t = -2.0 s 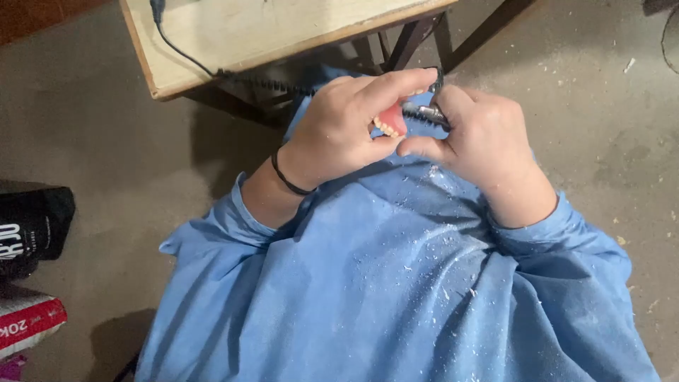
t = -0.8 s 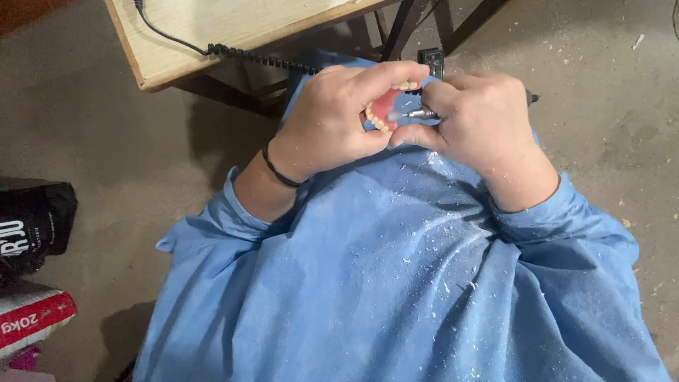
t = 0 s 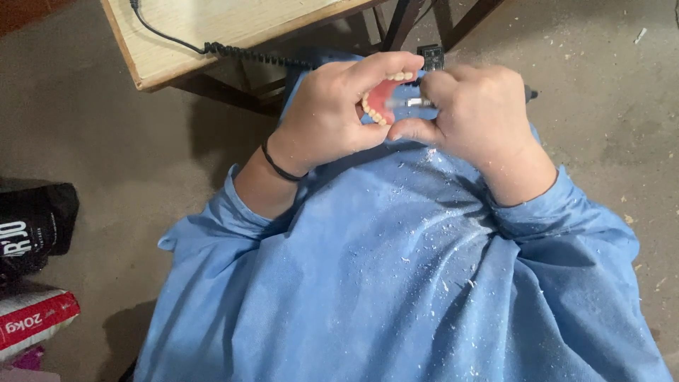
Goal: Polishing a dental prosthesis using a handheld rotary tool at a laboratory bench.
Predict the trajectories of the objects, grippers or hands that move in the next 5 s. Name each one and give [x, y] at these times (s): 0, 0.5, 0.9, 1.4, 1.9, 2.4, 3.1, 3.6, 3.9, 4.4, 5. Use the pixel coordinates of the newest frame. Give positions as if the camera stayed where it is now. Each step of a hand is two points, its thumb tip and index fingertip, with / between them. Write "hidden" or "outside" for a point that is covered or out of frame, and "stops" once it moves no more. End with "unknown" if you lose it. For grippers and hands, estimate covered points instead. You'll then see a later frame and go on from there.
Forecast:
left hand: [404, 122]/[416, 71] [397, 118]/[416, 66] [397, 119]/[416, 66] [398, 121]/[417, 64] [399, 121]/[417, 67] [391, 117]/[415, 60] [394, 113]/[415, 50] [402, 114]/[412, 50] stops
right hand: [387, 138]/[441, 101] [388, 137]/[444, 104] [389, 136]/[439, 105] [391, 135]/[442, 108] [391, 137]/[436, 100] [395, 136]/[437, 103] [403, 133]/[441, 98] [405, 130]/[439, 104] [404, 135]/[452, 90] [402, 132]/[451, 90] [398, 131]/[443, 95]

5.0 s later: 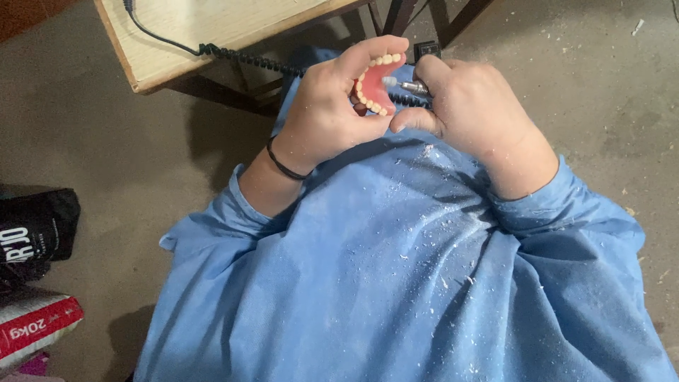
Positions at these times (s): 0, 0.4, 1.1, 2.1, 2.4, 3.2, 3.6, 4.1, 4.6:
left hand: [391, 115]/[400, 47] [391, 114]/[401, 48] [402, 127]/[404, 46] stops
right hand: [393, 128]/[438, 91] [393, 129]/[437, 88] [392, 110]/[449, 101] [394, 111]/[445, 92] [390, 106]/[445, 102] [400, 105]/[450, 86] [401, 106]/[454, 90] [399, 107]/[442, 91] [396, 108]/[440, 92]

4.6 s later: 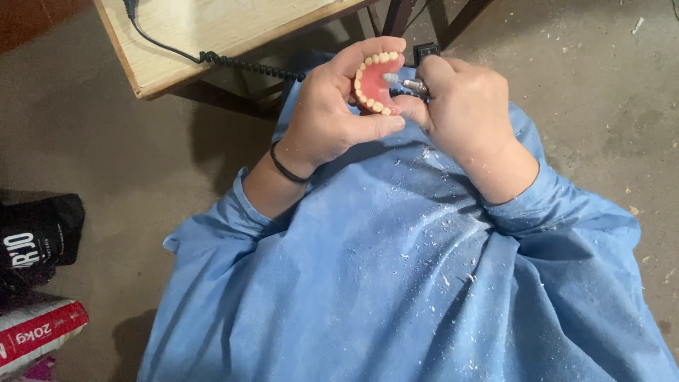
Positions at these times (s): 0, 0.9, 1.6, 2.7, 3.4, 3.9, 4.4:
pink denture with white teeth: [375, 82] [374, 80] [375, 90] [373, 91] [379, 91] [382, 92] [384, 93]
rotary handpiece with coiled cord: [438, 91] [437, 88] [447, 100] [450, 79] [446, 102] [442, 106] [442, 107]
left hand: [400, 124]/[397, 46] [400, 118]/[393, 44] [396, 130]/[403, 56] [399, 132]/[405, 56] [406, 130]/[404, 56] [415, 129]/[402, 51] [419, 131]/[404, 53]
right hand: [392, 110]/[437, 93] [397, 106]/[439, 87] [386, 111]/[440, 105] [398, 139]/[449, 79] [400, 149]/[439, 103] [404, 149]/[435, 105] [409, 148]/[433, 105]

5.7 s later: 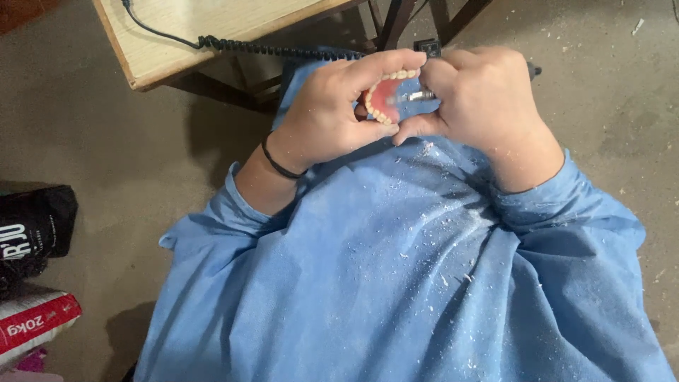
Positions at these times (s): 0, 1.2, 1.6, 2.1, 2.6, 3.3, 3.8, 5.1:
pink denture with white teeth: [383, 95] [384, 92] [384, 91] [383, 89] [386, 84] [382, 84] [394, 78] [400, 97]
rotary handpiece with coiled cord: [453, 89] [455, 93] [453, 94] [454, 94] [451, 85] [461, 81] [461, 98] [449, 106]
left hand: [400, 121]/[415, 61] [401, 123]/[416, 57] [403, 124]/[414, 58] [401, 121]/[414, 54] [413, 126]/[410, 46] [406, 131]/[407, 53] [390, 71]/[408, 64] [401, 102]/[410, 63]
right hand: [392, 143]/[442, 88] [394, 139]/[451, 94] [396, 142]/[448, 97] [397, 138]/[453, 95] [405, 141]/[448, 86] [421, 124]/[446, 77] [408, 107]/[407, 90] [413, 133]/[438, 115]

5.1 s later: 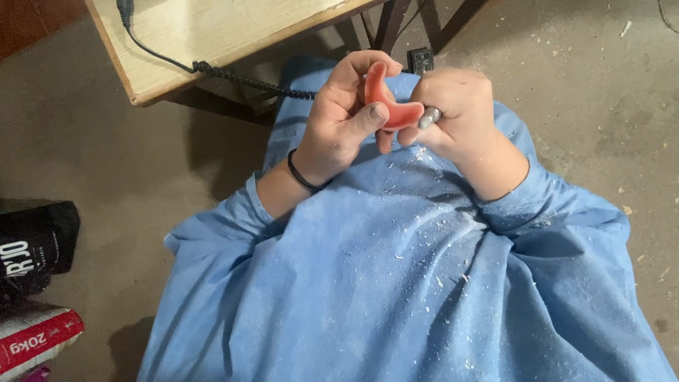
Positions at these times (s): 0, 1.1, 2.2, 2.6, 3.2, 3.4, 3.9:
pink denture with white teeth: [386, 104] [387, 105] [383, 98] [377, 91] stops
rotary handpiece with coiled cord: [436, 111] [434, 106] [425, 96] [429, 107] [449, 86] stops
left hand: [387, 108]/[395, 71] [389, 110]/[393, 85] [383, 102]/[385, 77] [378, 97]/[371, 82] [382, 94]/[369, 81] stops
right hand: [402, 138]/[427, 121] [410, 134]/[429, 118] [403, 91]/[399, 133] [383, 110]/[413, 117] [398, 118]/[456, 93] [396, 118]/[451, 91] [395, 115]/[461, 95]

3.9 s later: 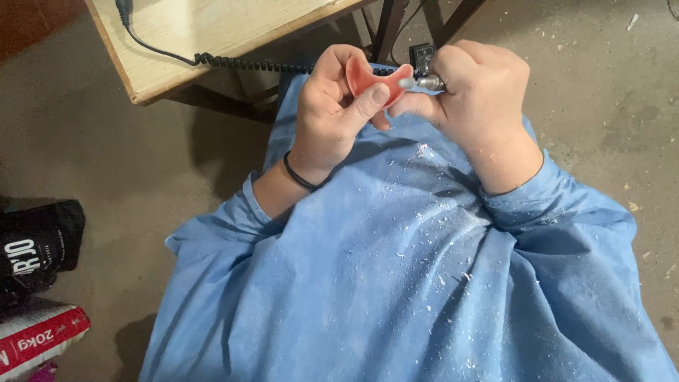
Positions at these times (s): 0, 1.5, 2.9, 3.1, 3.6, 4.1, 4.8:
rotary handpiece with coiled cord: [449, 83] [435, 91] [442, 94] [445, 91] [444, 90] [441, 92] [438, 88]
left hand: [383, 89]/[371, 75] [382, 93]/[386, 72] [373, 80]/[372, 84] [371, 80]/[372, 83] [370, 77]/[371, 82] [368, 74]/[371, 80] [364, 76]/[370, 79]
right hand: [395, 112]/[462, 91] [389, 112]/[429, 100] [380, 120]/[445, 93] [379, 116]/[445, 94] [379, 113]/[443, 94] [377, 111]/[439, 94] [385, 115]/[438, 91]

